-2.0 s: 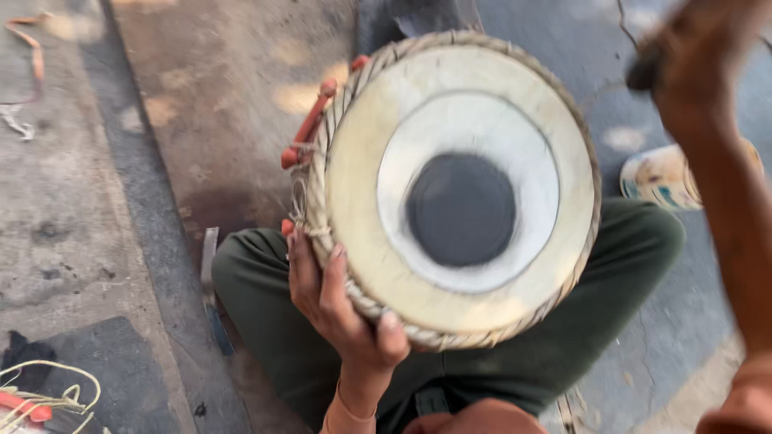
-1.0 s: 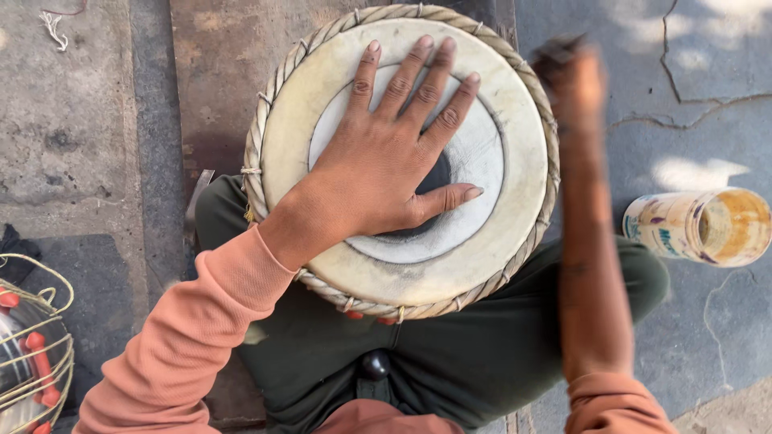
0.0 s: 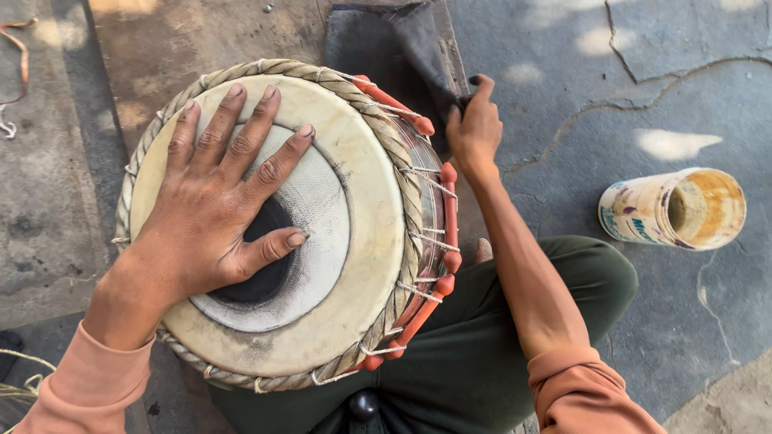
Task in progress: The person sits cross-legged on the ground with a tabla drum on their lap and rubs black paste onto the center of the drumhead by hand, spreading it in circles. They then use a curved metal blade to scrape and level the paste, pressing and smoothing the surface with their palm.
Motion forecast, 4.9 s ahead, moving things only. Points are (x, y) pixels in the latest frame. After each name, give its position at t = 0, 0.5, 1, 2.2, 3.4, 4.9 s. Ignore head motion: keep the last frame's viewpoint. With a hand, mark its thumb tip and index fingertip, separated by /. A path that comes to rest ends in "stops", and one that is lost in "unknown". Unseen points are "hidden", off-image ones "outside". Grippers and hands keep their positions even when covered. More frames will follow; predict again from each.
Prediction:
left hand: (301, 231)/(302, 131) (315, 242)/(317, 137) (315, 245)/(315, 142) (312, 238)/(308, 133) (292, 268)/(280, 156) (305, 278)/(293, 170)
right hand: (456, 111)/(476, 84) (445, 99)/(434, 64) (485, 70)/(501, 48) (636, 217)/(672, 200) (414, 109)/(404, 88) (400, 112)/(415, 79)

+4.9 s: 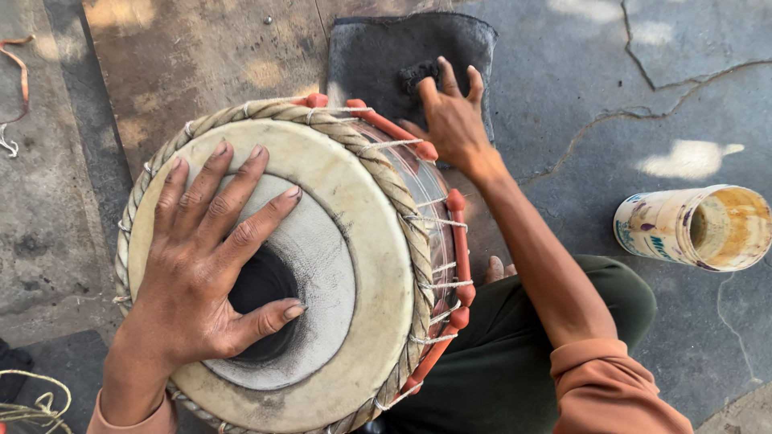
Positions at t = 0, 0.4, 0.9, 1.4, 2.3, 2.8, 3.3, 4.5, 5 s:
left hand: (307, 310)/(295, 196) (309, 311)/(294, 201) (301, 303)/(289, 195) (304, 301)/(289, 195) (293, 287)/(278, 183) (296, 288)/(282, 183) (300, 292)/(287, 185) (289, 298)/(276, 193) (304, 308)/(294, 204)
right hand: (407, 124)/(422, 90) (385, 137)/(390, 104) (405, 135)/(422, 92) (402, 130)/(404, 96) (399, 136)/(405, 114) (414, 127)/(420, 112) (399, 138)/(400, 105) (436, 112)/(431, 88) (391, 145)/(384, 106)

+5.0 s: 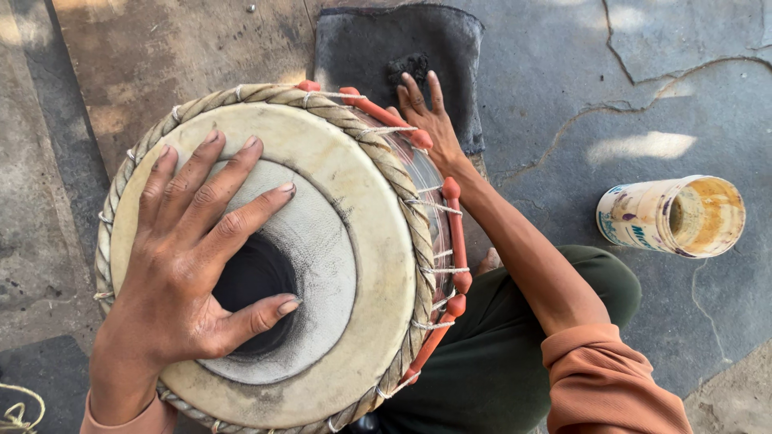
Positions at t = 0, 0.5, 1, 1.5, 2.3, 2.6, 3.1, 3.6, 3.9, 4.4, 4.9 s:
tabla drum: (274, 260) (276, 258) (272, 258) (338, 242) (359, 244) (355, 245) (348, 243) stops
smooth black polishing stone: (367, 424) (367, 424) (367, 424) (367, 424) (367, 424) (367, 424) (367, 424) (359, 395) (353, 370) (338, 311) (338, 264)
dab of black paste: hidden (411, 82) (419, 75) (427, 75) (457, 77) (476, 61) (507, 34) (479, 33) (459, 39) (467, 40) (494, 24)
left hand: (299, 304)/(286, 196) (306, 304)/(296, 194) (317, 306)/(306, 185) (314, 201)/(274, 125) (240, 408)/(180, 330) (291, 342)/(218, 279) outside outside/(369, 411) outside (262, 260)/(312, 296) (312, 300)/(304, 230)
right hand: (379, 139)/(371, 99) (425, 97)/(425, 78) (440, 82)/(443, 65) (618, 66)/outside (454, 178)/(484, 147) (488, 168)/(568, 126) (480, 159)/(549, 107) (455, 126)/(506, 64) (452, 125)/(505, 64) (460, 131)/(515, 67) (471, 143)/(536, 71)

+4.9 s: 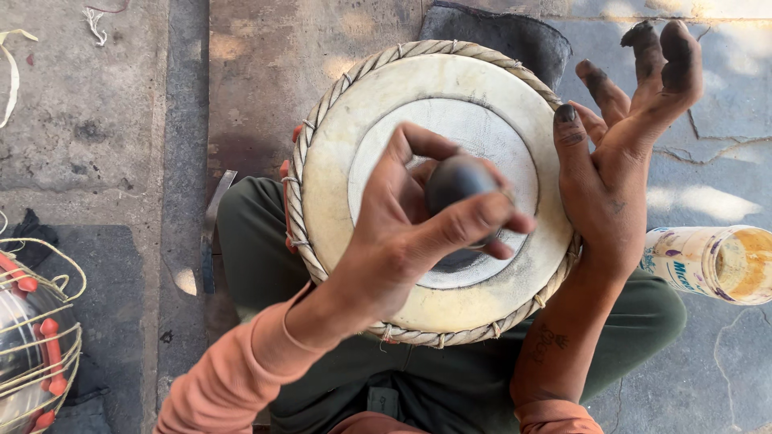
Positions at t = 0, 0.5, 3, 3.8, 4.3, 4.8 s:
tabla drum: (434, 193) (436, 206) (449, 210) stops
smooth black polishing stone: (461, 193) (417, 143) hidden hidden hidden hidden
dab of black paste: (636, 34) (624, 41) hidden (590, 35) stops
left hand: (478, 193)/(456, 151) (449, 147)/(443, 133) (493, 217)/(498, 201) (511, 279)/(529, 264) (504, 177)/(494, 170) (493, 250)/(527, 243)
right hand: (571, 136)/(665, 80) (563, 123)/(665, 54) (674, 193)/(756, 187) (546, 145)/(630, 33) (545, 145)/(631, 33) (539, 143)/(628, 21)

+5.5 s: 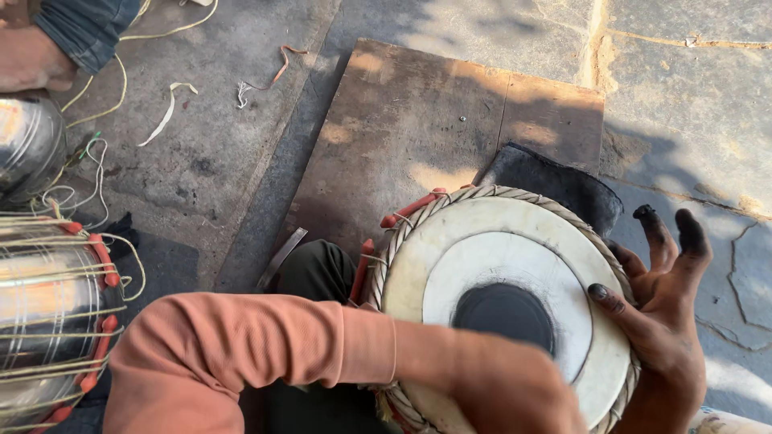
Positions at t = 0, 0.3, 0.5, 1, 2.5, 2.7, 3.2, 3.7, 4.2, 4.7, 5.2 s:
tabla drum: (503, 322) (503, 320) (507, 317) (492, 315) (492, 311) (491, 311) (495, 310) (496, 305) (501, 303) (501, 298) (499, 309)
dab of black paste: (643, 212) (637, 212) (658, 217) (539, 361) (493, 344) (492, 349) (497, 353) (499, 357) (497, 359) (500, 361) (498, 369)
left hand: (556, 391)/(548, 377) (534, 367)/(533, 353) (400, 99)/(405, 121) outside (455, 236)/(460, 187) (455, 243)/(469, 191) (463, 244)/(474, 192) (464, 242)/(472, 189) (468, 245)/(472, 187) (466, 241)/(473, 182) (466, 247)/(469, 192)
right hand: (592, 291)/(687, 213) (597, 294)/(685, 216) (603, 286)/(701, 222) (556, 397)/(581, 366) (487, 417)/(510, 372) (504, 416)/(518, 400) (532, 414)/(515, 372) (529, 421)/(522, 356) (534, 425)/(515, 366) (519, 429)/(503, 374) (517, 432)/(509, 382)

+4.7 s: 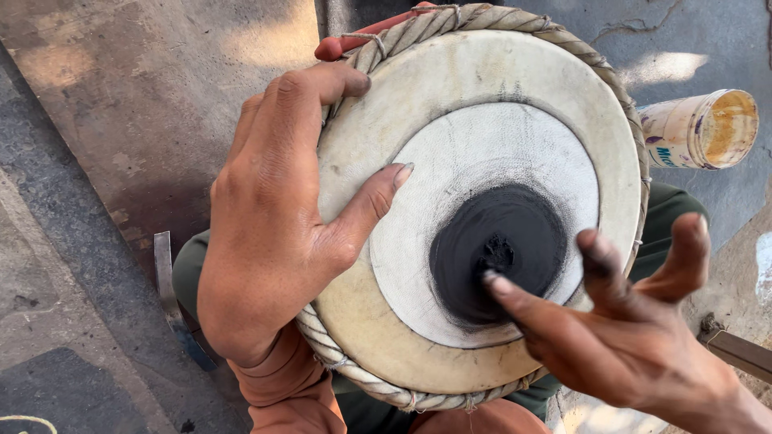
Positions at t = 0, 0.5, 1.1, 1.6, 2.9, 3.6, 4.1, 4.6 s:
tabla drum: (473, 207) (476, 218) (473, 222) stops
left hand: (398, 180)/(353, 83) (403, 186)/(356, 103) (400, 191)/(348, 115) (402, 191)/(347, 118) (401, 190)/(349, 116) (406, 198)/(355, 126) (400, 196)/(347, 124) (406, 197)/(352, 130)
right hand: (547, 311)/(511, 278) (544, 310)/(517, 277) (530, 300)/(511, 267) (507, 298)/(490, 273) (517, 297)/(511, 262) (522, 299)/(515, 268) (510, 313)/(496, 283) (525, 300)/(519, 269)

